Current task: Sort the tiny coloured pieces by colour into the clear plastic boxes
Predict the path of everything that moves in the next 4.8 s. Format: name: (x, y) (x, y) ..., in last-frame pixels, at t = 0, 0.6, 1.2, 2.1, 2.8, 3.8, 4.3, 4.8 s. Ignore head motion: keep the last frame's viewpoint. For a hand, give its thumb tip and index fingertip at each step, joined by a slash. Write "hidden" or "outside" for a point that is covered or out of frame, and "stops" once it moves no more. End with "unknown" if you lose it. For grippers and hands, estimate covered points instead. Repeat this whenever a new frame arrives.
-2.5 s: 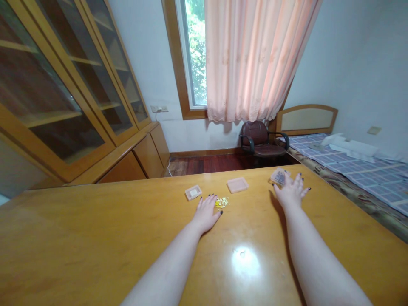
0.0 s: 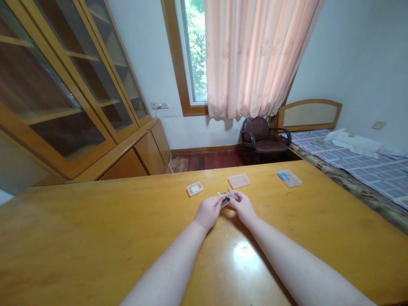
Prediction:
clear plastic box for brown pieces: (226, 200) (227, 201) (225, 202) (224, 193) (225, 188) (228, 190) (228, 196) (226, 191)
left hand: (222, 200)/(228, 196) (221, 200)/(227, 196) (216, 196)/(221, 193) (213, 197)/(216, 192) (213, 200)/(218, 186) (219, 201)/(223, 188) (225, 204)/(224, 188) (221, 201)/(221, 188)
right hand: (228, 198)/(229, 193) (227, 197)/(228, 194) (226, 198)/(228, 192) (231, 198)/(231, 185) (233, 195)/(230, 185) (235, 192)/(232, 185) (226, 200)/(227, 192) (229, 197)/(232, 183)

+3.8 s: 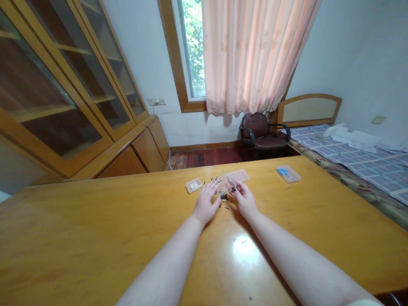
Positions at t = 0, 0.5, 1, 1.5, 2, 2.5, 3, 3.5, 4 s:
clear plastic box for brown pieces: (226, 186) (227, 192) (225, 187) (227, 194) (238, 175) stops
clear plastic box for blue pieces: (288, 173) (288, 173) (288, 173) (288, 173) (288, 173) (288, 173) (284, 172) (221, 200) (228, 196)
tiny blue pieces: (283, 172) (283, 172) (283, 172) (283, 172) (283, 172) (283, 172) (280, 170) (224, 201) (229, 195)
left hand: (218, 197)/(221, 184) (224, 200)/(223, 184) (220, 197)/(220, 184) (219, 195)/(222, 191) (216, 194)/(217, 184) (213, 193)/(216, 185) (213, 193)/(215, 185) (214, 197)/(215, 184) (225, 201)/(229, 191)
right hand: (233, 188)/(231, 181) (225, 196)/(226, 188) (228, 193)/(231, 179) (226, 201)/(224, 185) (238, 184)/(238, 170) (273, 173)/(286, 167) (281, 173)/(293, 171) (225, 205)/(230, 190) (234, 197)/(233, 186)

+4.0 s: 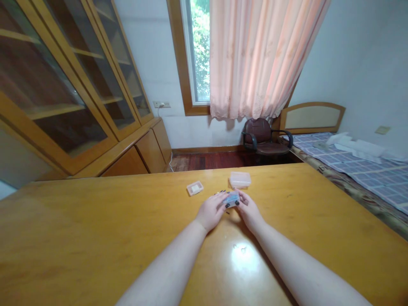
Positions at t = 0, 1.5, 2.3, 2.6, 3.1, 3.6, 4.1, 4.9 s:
clear plastic box for blue pieces: (230, 200) (227, 193) (230, 192) (230, 191) (232, 190) (233, 196) (232, 197) (246, 172)
tiny blue pieces: (231, 199) (229, 197) (230, 201) (229, 209) stops
left hand: (226, 205)/(230, 195) (215, 195)/(219, 189) (217, 202)/(224, 188) (217, 202)/(224, 188) (220, 202)/(224, 187) (230, 208)/(230, 193) (228, 207)/(223, 186) (220, 199)/(219, 185)
right hand: (235, 202)/(234, 190) (233, 202)/(235, 186) (235, 203)/(235, 189) (236, 202)/(236, 189) (235, 201)/(237, 188) (235, 200)/(234, 191) (236, 201)/(234, 191) (247, 181)/(253, 170)

